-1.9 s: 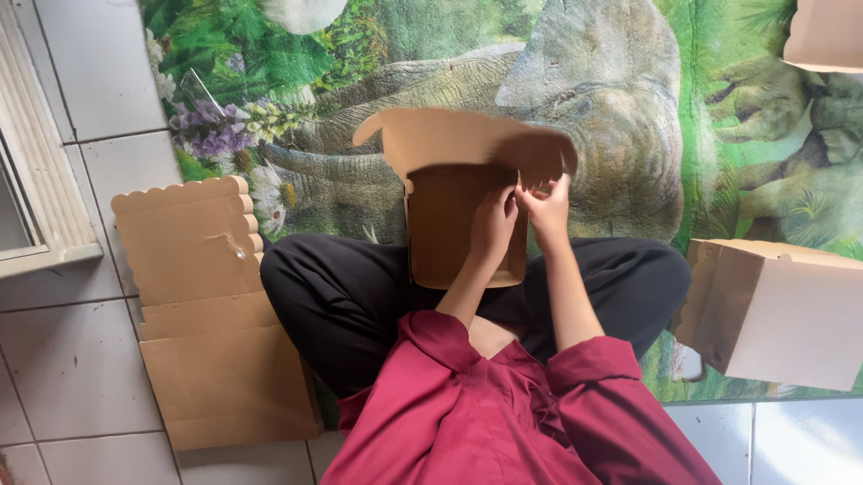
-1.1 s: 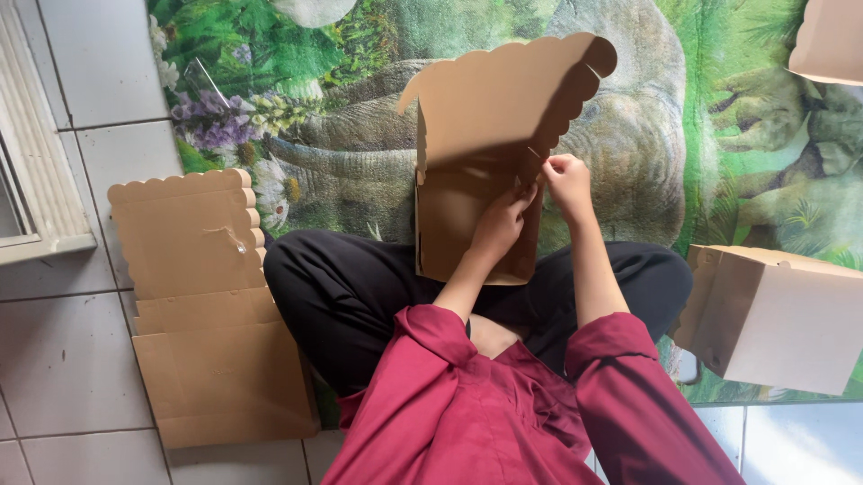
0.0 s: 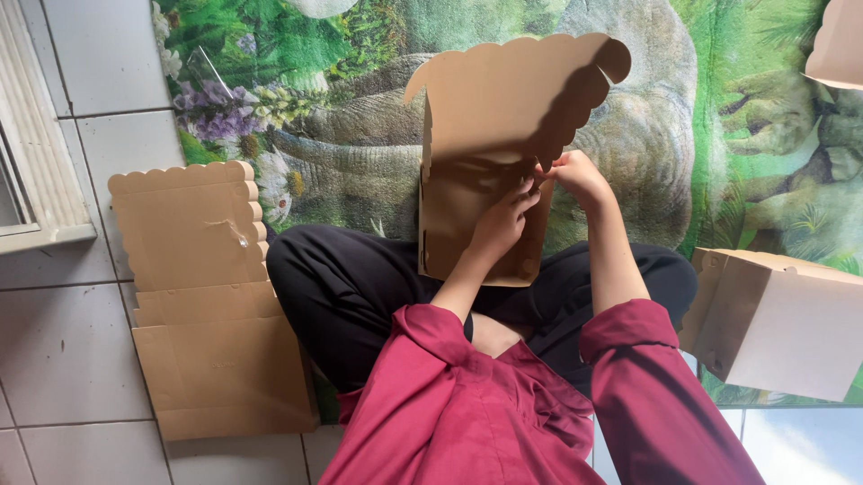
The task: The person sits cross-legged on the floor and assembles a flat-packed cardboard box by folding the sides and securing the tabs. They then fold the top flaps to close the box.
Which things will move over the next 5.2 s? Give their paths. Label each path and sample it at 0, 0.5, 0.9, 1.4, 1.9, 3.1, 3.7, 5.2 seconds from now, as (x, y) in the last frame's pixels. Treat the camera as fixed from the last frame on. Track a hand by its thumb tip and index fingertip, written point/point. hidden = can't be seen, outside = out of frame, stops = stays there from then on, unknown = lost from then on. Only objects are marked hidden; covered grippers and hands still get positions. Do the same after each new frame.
left hand: (520, 215)/(543, 193) (524, 194)/(519, 180) (526, 198)/(529, 186) (527, 196)/(532, 187) (523, 196)/(529, 195) (525, 196)/(520, 193) (530, 199)/(534, 178) (531, 194)/(534, 186)
right hand: (529, 173)/(534, 177) (530, 176)/(542, 177) (526, 177)/(535, 156) (524, 182)/(537, 179) (527, 185)/(549, 176) (528, 189)/(544, 179) (529, 192)/(541, 180) (535, 189)/(540, 188)

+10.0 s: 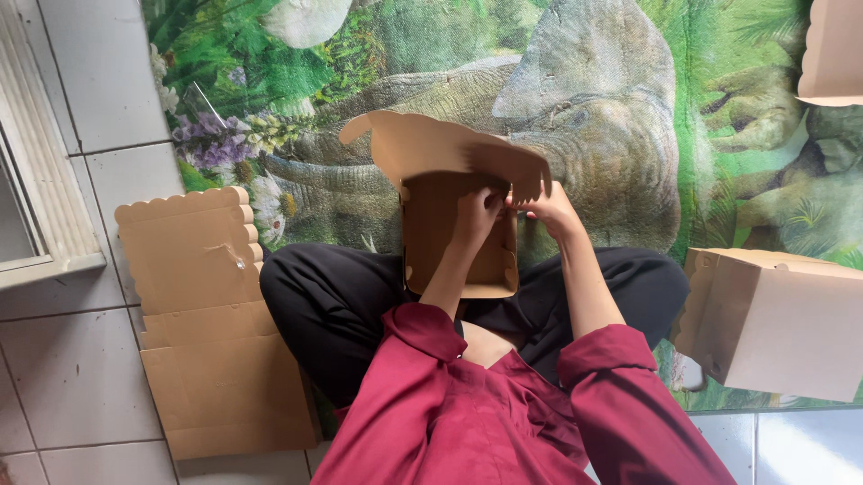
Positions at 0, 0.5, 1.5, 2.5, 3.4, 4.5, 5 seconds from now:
brown cardboard box with scalloped lid: (458, 202) (458, 204) (453, 206) (459, 177) (457, 193) (457, 175) (460, 177)
left hand: (506, 201)/(503, 198) (510, 199)/(501, 198) (504, 196)/(494, 196) (499, 176)/(496, 170) (501, 176)/(497, 171) (504, 172)/(498, 169) (505, 173)/(503, 167)
right hand: (505, 202)/(514, 191) (514, 206)/(526, 206) (518, 191)/(522, 185) (502, 183)/(519, 140) (513, 180)/(517, 182) (506, 176)/(510, 167) (513, 172)/(515, 163)

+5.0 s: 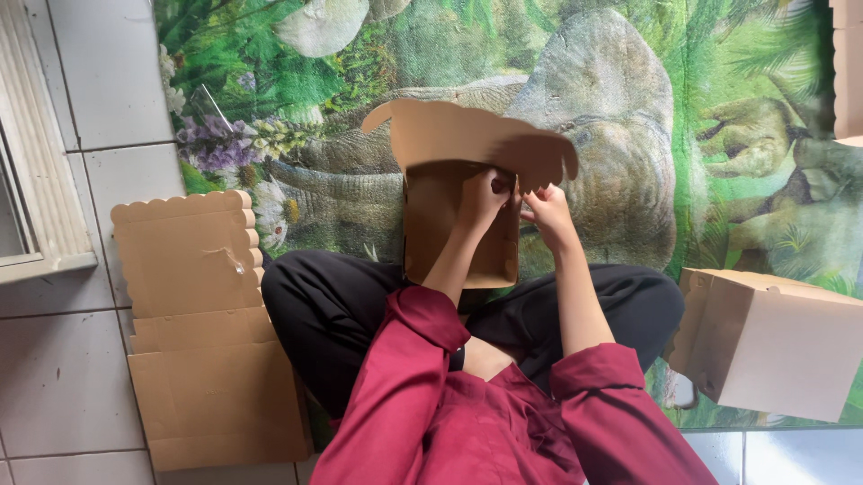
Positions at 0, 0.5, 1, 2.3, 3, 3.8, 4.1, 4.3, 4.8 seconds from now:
brown cardboard box with scalloped lid: (465, 191) (462, 201) (461, 206) (461, 211) (461, 213) (458, 220) (462, 247) (458, 255) (467, 251)
left hand: (509, 189)/(508, 183) (506, 187)/(506, 184) (504, 192)/(502, 187) (494, 191)/(496, 189) (392, 247)/(389, 247) (422, 229)/(383, 202) (397, 217)/(398, 202) stops
right hand: (518, 189)/(520, 180) (507, 203)/(519, 204) (517, 201)/(527, 200) (503, 207)/(508, 195) (498, 204)/(512, 203) (486, 205)/(503, 183) (500, 206)/(492, 200) (498, 229)/(488, 209) (521, 223)/(511, 194)

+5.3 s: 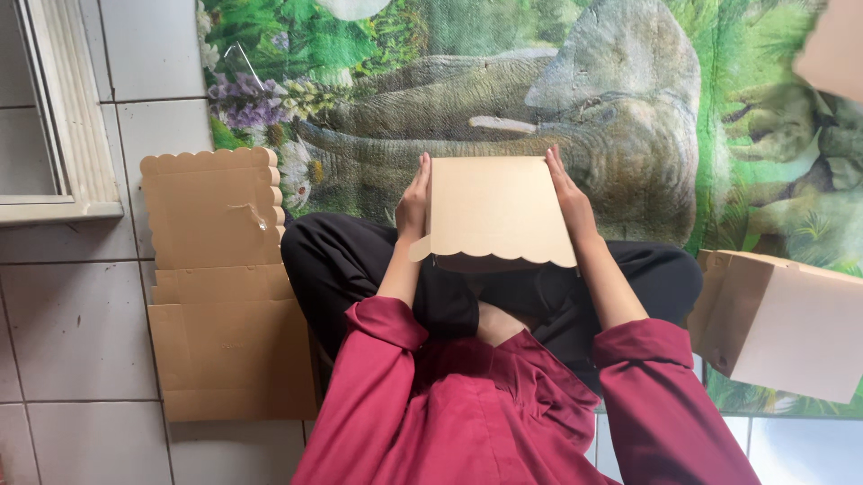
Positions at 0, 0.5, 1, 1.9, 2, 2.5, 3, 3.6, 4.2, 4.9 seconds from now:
brown cardboard box with scalloped lid: (494, 214) (494, 214) (497, 227) (484, 154) (479, 144) (480, 137) (476, 137) stops
left hand: (428, 188)/(425, 153) (429, 182)/(428, 152) (403, 199)/(404, 203) (426, 200)/(419, 180) (426, 196)/(421, 178) (428, 193)/(424, 178) (413, 180)/(417, 179) (412, 178)/(414, 169) (416, 183)/(413, 177) (421, 189)/(416, 178)
right hand: (545, 193)/(548, 151) (571, 234)/(592, 179) (572, 269)/(554, 268) (559, 207)/(538, 188) (564, 203)/(535, 178) (473, 217)/(425, 185) (454, 217)/(430, 189) (510, 189)/(493, 173) (444, 196)/(424, 185) (443, 202)/(422, 188)

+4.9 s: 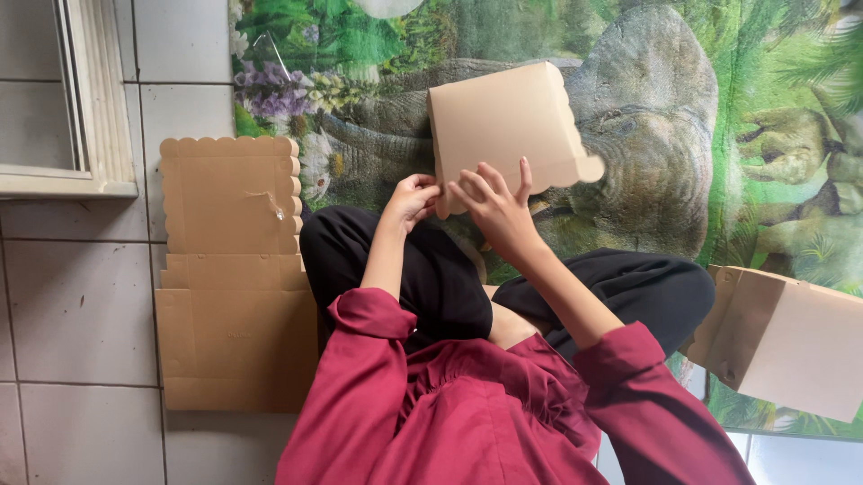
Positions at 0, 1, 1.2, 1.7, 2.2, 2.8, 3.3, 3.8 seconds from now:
left hand: (444, 191)/(439, 180) (439, 199)/(436, 184) (440, 196)/(436, 183) (441, 190)/(435, 181) (438, 185)/(431, 178) (544, 229)/(567, 200) (550, 196)/(554, 202) (549, 194)/(552, 199)
right hand: (472, 203)/(454, 188) (570, 165)/(572, 159) (568, 171)/(579, 161) (583, 155)/(583, 148) (583, 188)/(592, 179) (570, 197)/(580, 187) (564, 178)/(572, 158) (566, 181)/(584, 153)

